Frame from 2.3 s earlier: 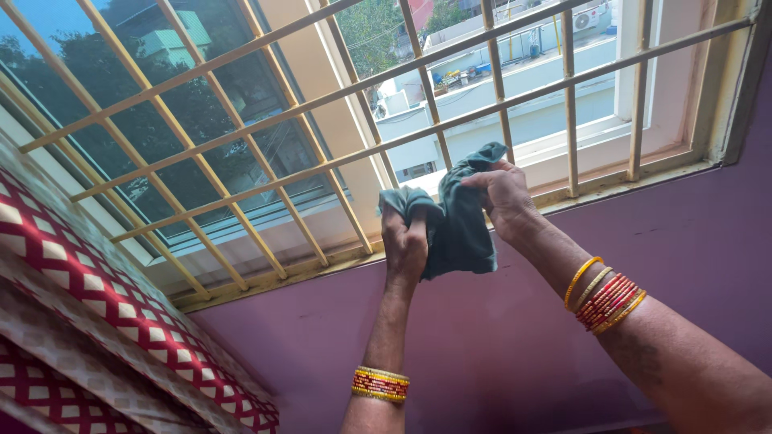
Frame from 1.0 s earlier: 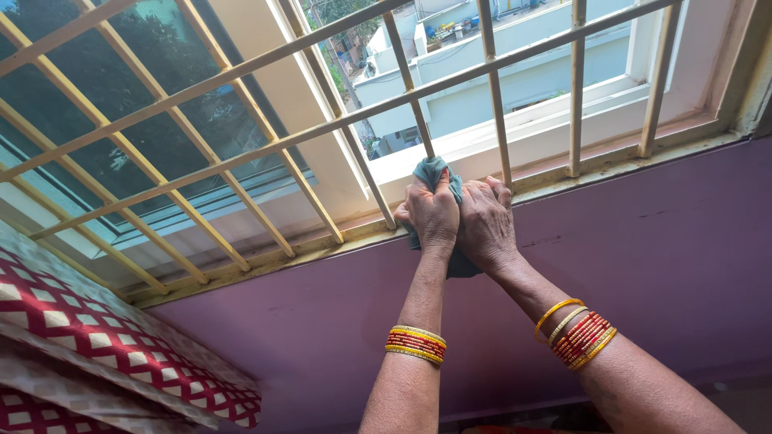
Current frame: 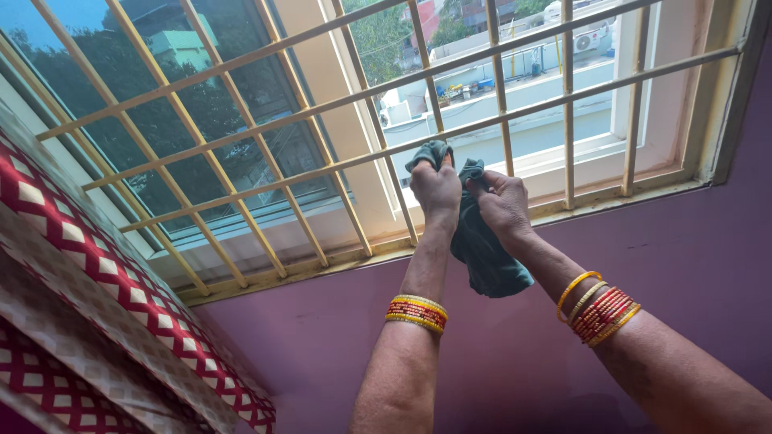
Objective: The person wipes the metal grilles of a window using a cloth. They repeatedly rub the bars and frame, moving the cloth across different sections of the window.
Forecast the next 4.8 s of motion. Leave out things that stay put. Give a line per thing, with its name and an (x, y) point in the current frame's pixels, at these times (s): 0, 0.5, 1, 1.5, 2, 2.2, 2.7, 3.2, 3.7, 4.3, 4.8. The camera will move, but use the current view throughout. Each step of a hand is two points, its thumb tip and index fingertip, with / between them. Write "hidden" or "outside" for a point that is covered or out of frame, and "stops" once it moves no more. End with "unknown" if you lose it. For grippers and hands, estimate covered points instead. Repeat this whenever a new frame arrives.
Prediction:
teal cleaning cloth: (473, 227) (462, 233) (468, 251) (490, 255) (499, 249) (505, 254) (531, 159) (536, 185) (538, 216) (569, 200) (554, 140)
left hand: (445, 155)/(447, 155) (451, 157)/(454, 157) (464, 204)/(463, 202) (469, 217)/(462, 210) (435, 169)/(436, 160) (442, 191)/(450, 187) (505, 126)/(516, 137) (514, 155)/(521, 156) (513, 197)/(517, 191) (533, 186)/(529, 182) (517, 113)/(522, 117)
right hand: (468, 183)/(463, 182) (460, 204)/(458, 205) (468, 257)/(463, 229) (502, 248)/(499, 246) (513, 317)/(504, 320) (558, 264)/(531, 260) (547, 126)/(531, 136) (516, 194)/(515, 190) (515, 225)/(528, 201) (591, 178)/(582, 181) (571, 95)/(568, 103)

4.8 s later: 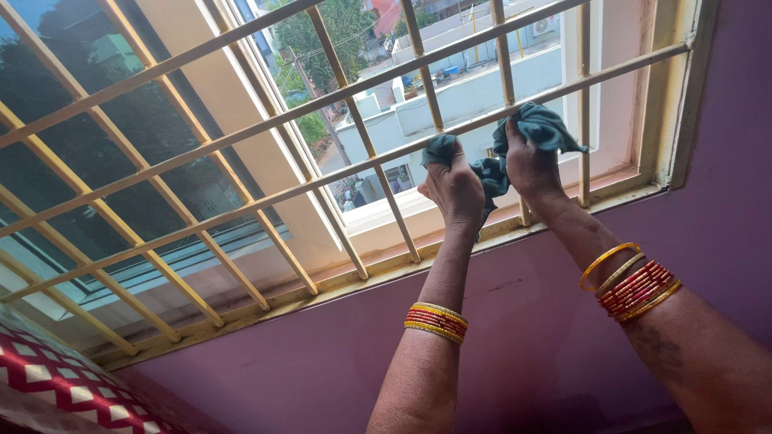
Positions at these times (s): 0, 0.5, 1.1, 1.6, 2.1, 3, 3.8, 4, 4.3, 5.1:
teal cleaning cloth: (497, 166) (504, 201) (510, 233) (503, 246) (465, 219) (451, 235) (458, 264) (459, 266) (458, 268) (452, 296)
left hand: (453, 143)/(462, 145) (465, 188)/(471, 186) (474, 237)/(470, 236) (469, 270)/(463, 253) (393, 208)/(400, 208) (405, 226)/(413, 222) (421, 262)/(414, 258) (418, 268)/(409, 259) (418, 276)/(409, 263) (399, 315)/(399, 307)
right hand: (510, 118)/(508, 125) (513, 159)/(514, 163) (520, 218)/(518, 216) (521, 230)/(529, 216) (476, 185)/(480, 193) (447, 210)/(452, 211) (454, 247)/(464, 245) (460, 249)/(471, 242) (468, 258)/(472, 239) (460, 272)/(464, 262)

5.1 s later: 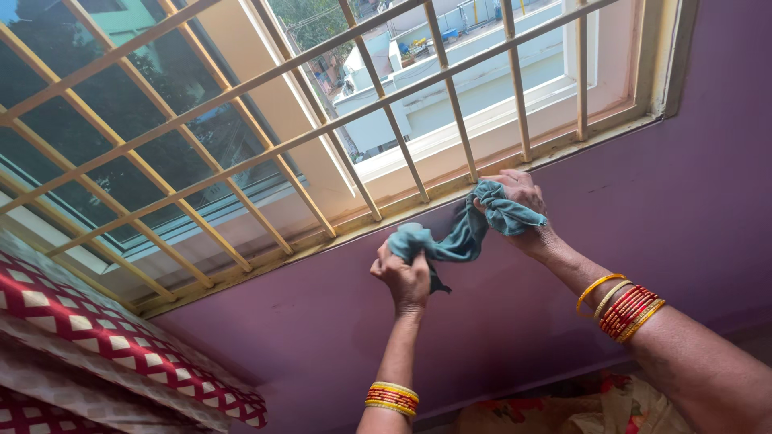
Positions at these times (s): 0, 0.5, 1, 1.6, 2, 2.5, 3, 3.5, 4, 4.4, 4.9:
teal cleaning cloth: (468, 227) (368, 185) (339, 177) (365, 211) (368, 222) (364, 232) (359, 251) (313, 235) (283, 199) (294, 212) (312, 246)
left hand: (418, 248)/(417, 241) (299, 175)/(306, 182) (297, 166)/(297, 158) (325, 199)/(330, 198) (338, 214)/(341, 215) (342, 243)/(337, 235) (339, 270)/(340, 253) (251, 236)/(252, 235) (244, 200)/(237, 196) (256, 215)/(263, 209) (283, 243)/(286, 242)
right hand: (476, 202)/(479, 193) (382, 150)/(388, 152) (333, 138)/(341, 146) (362, 187)/(365, 185) (371, 210)/(373, 206) (377, 220)/(388, 209) (385, 248)/(386, 243) (326, 213)/(332, 213) (277, 170)/(283, 175) (290, 200)/(286, 189) (316, 235)/(326, 224)

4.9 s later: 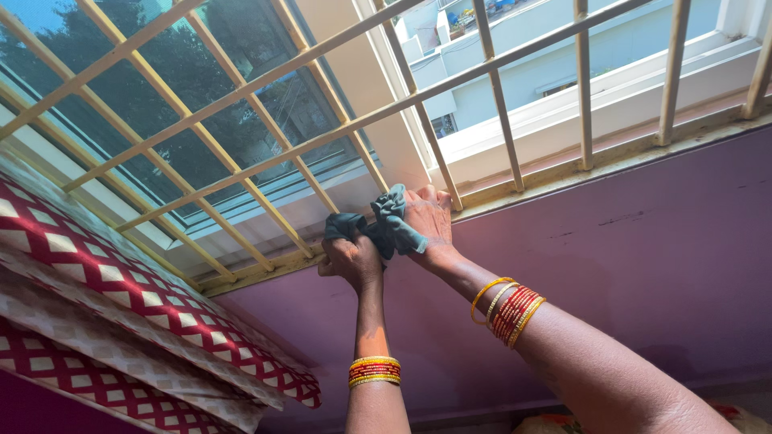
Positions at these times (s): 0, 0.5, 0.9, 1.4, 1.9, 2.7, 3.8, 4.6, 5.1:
teal cleaning cloth: (381, 229) (381, 238) (384, 248) (427, 241) (400, 150) (420, 193) (436, 228) (483, 117) (470, 130)
left hand: (350, 225)/(353, 225) (359, 250)/(357, 239) (368, 261)/(366, 266) (389, 233)/(388, 239) (361, 140)/(360, 144) (384, 211)/(383, 206) (411, 245)/(404, 242) (420, 123)/(419, 113) (417, 135)/(426, 122)
right hand: (387, 219)/(397, 207) (405, 224)/(409, 212) (416, 242)/(413, 226) (448, 220)/(450, 216) (412, 107)/(415, 115) (426, 182)/(427, 175) (469, 221)/(474, 220) (495, 107)/(496, 96) (474, 106)/(477, 91)

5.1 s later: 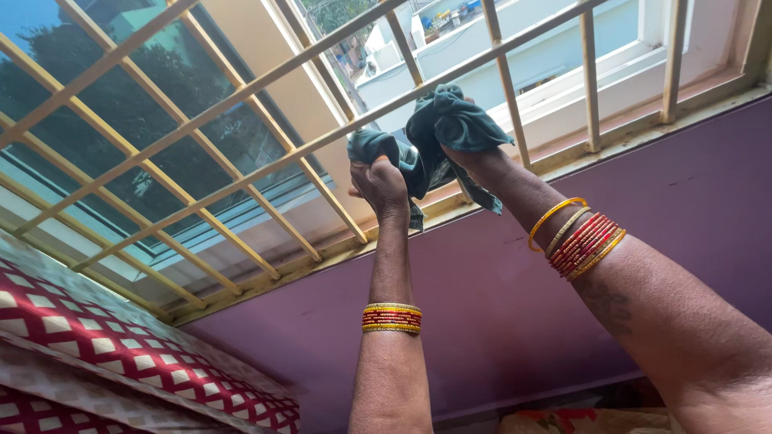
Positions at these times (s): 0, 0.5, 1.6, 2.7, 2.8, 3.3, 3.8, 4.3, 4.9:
teal cleaning cloth: (428, 147) (452, 177) (452, 220) (500, 112) (490, 114) (484, 135) (499, 168) (498, 188) (498, 190)
left hand: (378, 155)/(385, 141) (410, 194)/(412, 192) (432, 240)/(416, 233) (443, 120)/(442, 106) (442, 113)/(440, 102) (439, 150)/(443, 129) (462, 169)/(469, 170) (467, 194)/(461, 187) (474, 217)/(463, 214)
right hand: (430, 124)/(432, 109) (448, 163)/(453, 151) (472, 203)/(476, 187) (529, 54)/(521, 61) (503, 56)/(502, 64) (486, 87)/(487, 96) (494, 137)/(512, 141) (509, 163)/(520, 154) (531, 172)/(538, 168)

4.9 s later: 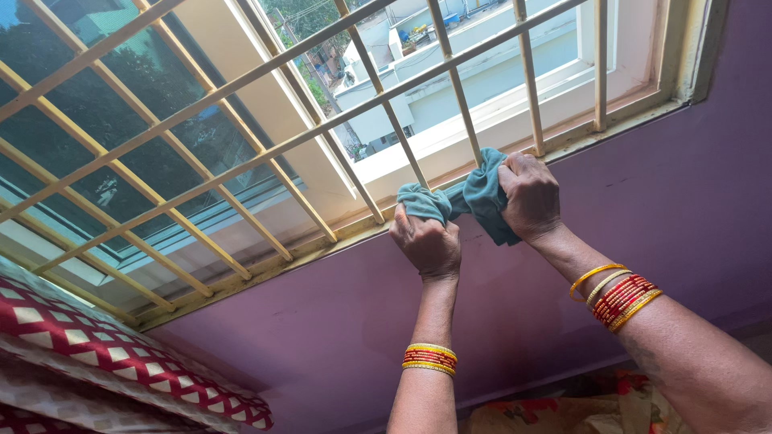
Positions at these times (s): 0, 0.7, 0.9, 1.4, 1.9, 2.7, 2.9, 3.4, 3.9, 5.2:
teal cleaning cloth: (464, 198) (505, 238) (512, 213) (521, 87) (513, 123) (522, 160) (522, 165) (519, 167) (500, 178) (601, 130)
left hand: (442, 224)/(432, 221) (474, 235)/(476, 230) (446, 208)/(457, 190) (483, 91)/(476, 87) (475, 125)/(484, 112) (495, 171)/(491, 166) (501, 180)/(490, 171) (498, 189)/(486, 189) (492, 202)/(477, 202) (592, 164)/(598, 149)
right hand: (495, 181)/(501, 177) (505, 219)/(510, 220) (551, 162)/(536, 171) (546, 23)/(537, 27) (533, 82)/(537, 80) (539, 138)/(550, 133) (547, 143)/(557, 128) (544, 150)/(560, 138) (524, 167)/(521, 163) (620, 122)/(617, 105)

